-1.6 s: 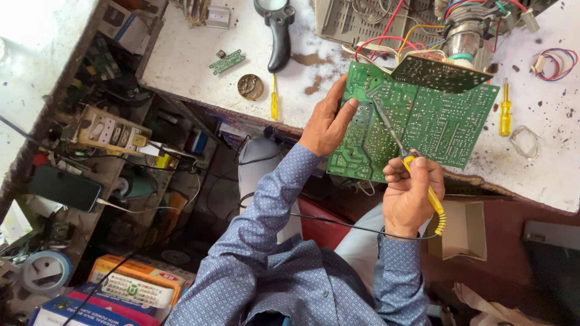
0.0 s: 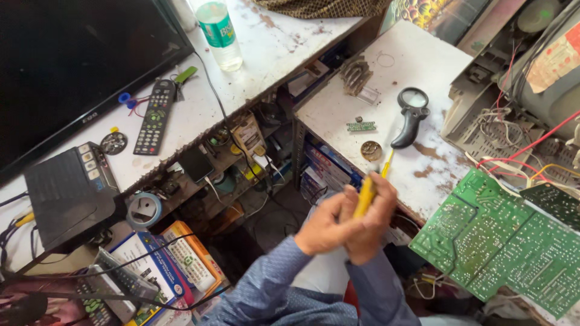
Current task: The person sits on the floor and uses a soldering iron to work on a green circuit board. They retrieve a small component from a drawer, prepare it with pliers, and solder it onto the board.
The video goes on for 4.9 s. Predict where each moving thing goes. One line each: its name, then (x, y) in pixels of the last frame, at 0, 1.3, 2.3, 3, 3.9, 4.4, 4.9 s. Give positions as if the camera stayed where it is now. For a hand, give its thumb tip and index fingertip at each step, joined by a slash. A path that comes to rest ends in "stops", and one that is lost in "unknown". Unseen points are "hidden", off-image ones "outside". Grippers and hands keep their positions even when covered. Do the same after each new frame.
wooden tool drawer: hidden hidden (394, 249) (389, 251) (389, 254) (388, 258) (389, 262)
small bristle brush: hidden hidden (398, 264) (398, 264) (418, 289) (409, 303) hidden
left hand: (363, 217)/(358, 214) (339, 168)/(336, 163) (370, 274)/(370, 271) (373, 276)/(375, 276) (370, 287)/(370, 290) (358, 298)/(361, 302) (360, 299)/(364, 300)
right hand: (351, 190)/(377, 176) (401, 247)/(415, 239) (400, 294)/(400, 283) (412, 280)/(414, 276) (408, 294)/(427, 280) (398, 305)/(418, 292) (382, 293)/(392, 290)

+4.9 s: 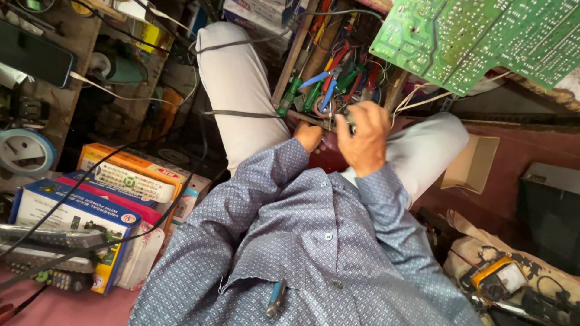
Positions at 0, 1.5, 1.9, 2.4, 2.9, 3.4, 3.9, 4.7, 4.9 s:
wooden tool drawer: (343, 72) (346, 73) (345, 78) (344, 79) (343, 75) (343, 84) (346, 88) (343, 85) (346, 83)
blue-handled pliers: (324, 83) (321, 107) (358, 154) (373, 153) (362, 153) (369, 149) (356, 146) (343, 149) (341, 135)
left hand: (322, 127)/(326, 127) (332, 130)/(334, 131) (328, 133)/(328, 133) (326, 132)/(327, 131) (323, 133)/(327, 126) (323, 134)/(326, 127) (325, 139)/(318, 133) (326, 141)/(314, 128) (326, 140)/(314, 130)
right hand: (340, 118)/(350, 109) (312, 111)/(324, 108) (361, 151)/(369, 148) (385, 147)/(376, 140) (368, 146)/(367, 135) (357, 145)/(364, 138) (349, 145)/(358, 133) (341, 151)/(343, 132) (342, 140)/(343, 125)

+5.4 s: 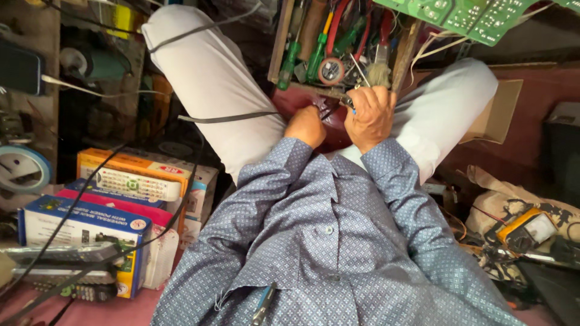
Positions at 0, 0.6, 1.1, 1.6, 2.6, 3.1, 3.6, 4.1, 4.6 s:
blue-handled pliers: (351, 106) (354, 103) (349, 107) (342, 116) (509, 29) (518, 34) hidden hidden hidden
green screwdriver with steel shaft: (291, 58) (291, 58) (291, 58) (291, 58) (291, 58) (291, 58) (291, 58) (299, 81) (313, 83)
left hand: (317, 121)/(315, 118) (333, 148)/(353, 138) (340, 147)/(349, 146) (305, 90)/(319, 91) (313, 98)/(324, 104) (338, 100)/(339, 110) (251, 59)/(255, 45) (251, 68)/(256, 57) (242, 62)/(246, 51)
right hand: (350, 105)/(349, 94) (352, 104)/(353, 91) (348, 107)/(348, 95) (344, 120)/(342, 108) outside outside (315, 85)/(310, 67) (315, 82)/(312, 62) (333, 70)/(327, 53)

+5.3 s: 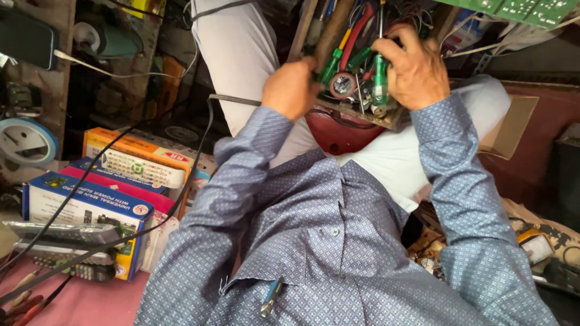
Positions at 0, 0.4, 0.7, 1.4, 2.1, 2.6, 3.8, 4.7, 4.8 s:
wooden tool drawer: (364, 54) (364, 54) (364, 54) (364, 54) (345, 29) (350, 65) hidden hidden hidden
blue-handled pliers: hidden hidden hidden hidden hidden (414, 141) (416, 106) (307, 36) (290, 19)
small white and pink component: hidden hidden hidden hidden hidden (408, 90) (384, 109) outside outside
green screwdriver with steel shaft: (381, 72) (360, 70) (360, 70) (360, 70) (360, 70) (360, 70) hidden hidden hidden
green screwdriver with yellow shaft: (332, 65) (317, 35) (317, 39) (327, 63) (321, 68) (321, 68) hidden hidden hidden
left hand: (317, 88)/(313, 67) (315, 50)/(306, 33) (314, 54)/(306, 39) (317, 83)/(312, 62) (308, 114)/(306, 85) (342, 128)/(343, 119) (362, 77)/(358, 61) outside outside
right hand: (390, 63)/(375, 50) (385, 67)/(380, 45) (339, 86)/(349, 83) (330, 91)/(330, 88) (315, 87)/(320, 69) (431, 77)/(412, 86) (399, 90)/(391, 80) outside outside

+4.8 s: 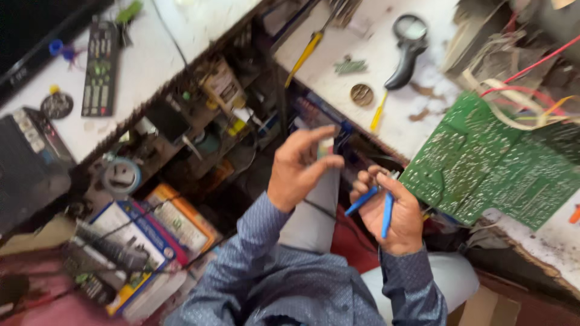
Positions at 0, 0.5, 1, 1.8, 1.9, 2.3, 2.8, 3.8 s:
blue-handled pliers: (377, 199) (349, 178) (351, 159) (354, 168) (354, 168) (355, 169) (357, 172) (306, 200)
small white and pink component: (325, 148) (309, 136) (314, 136) (319, 168) (315, 162) (310, 165) (313, 165) (263, 151)
left hand: (339, 163)/(331, 132) (306, 138)/(310, 115) (311, 140)/(316, 119) (318, 169)/(325, 147) (320, 169)/(328, 152) (324, 170)/(320, 163) (327, 167)/(325, 160) (278, 144)/(278, 148)
right hand: (381, 176)/(373, 170) (341, 158)/(338, 149) (330, 148)/(332, 139) (331, 164)/(332, 157) (330, 163)/(332, 156) (332, 161)/(331, 159) (335, 161)/(336, 163) (306, 186)/(297, 180)

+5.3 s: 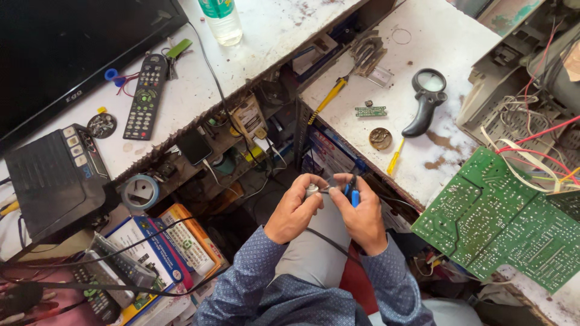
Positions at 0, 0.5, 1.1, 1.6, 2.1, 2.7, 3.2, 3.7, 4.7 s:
blue-handled pliers: (353, 192) (352, 190) (334, 201) (331, 200) (331, 200) (325, 198) (304, 196) (358, 183) (434, 151)
small white and pink component: (312, 190) (318, 190) (307, 176) (310, 183) (310, 185) (302, 184) (281, 186) (282, 185) (298, 178)
left hand: (319, 197)/(324, 187) (325, 198)/(326, 183) (308, 179)/(309, 162) (312, 185)/(314, 168) (312, 185)/(315, 172) (304, 183)/(308, 174) (283, 184)/(284, 175) (285, 183)/(286, 171) (296, 180)/(299, 165)
right hand: (335, 192)/(338, 181) (335, 186)/(333, 184) (321, 197)/(322, 186) (319, 195)/(320, 179) (319, 195)/(321, 181) (315, 195)/(311, 184) (293, 198)/(292, 191) (352, 184)/(352, 171) (337, 129)/(329, 101)

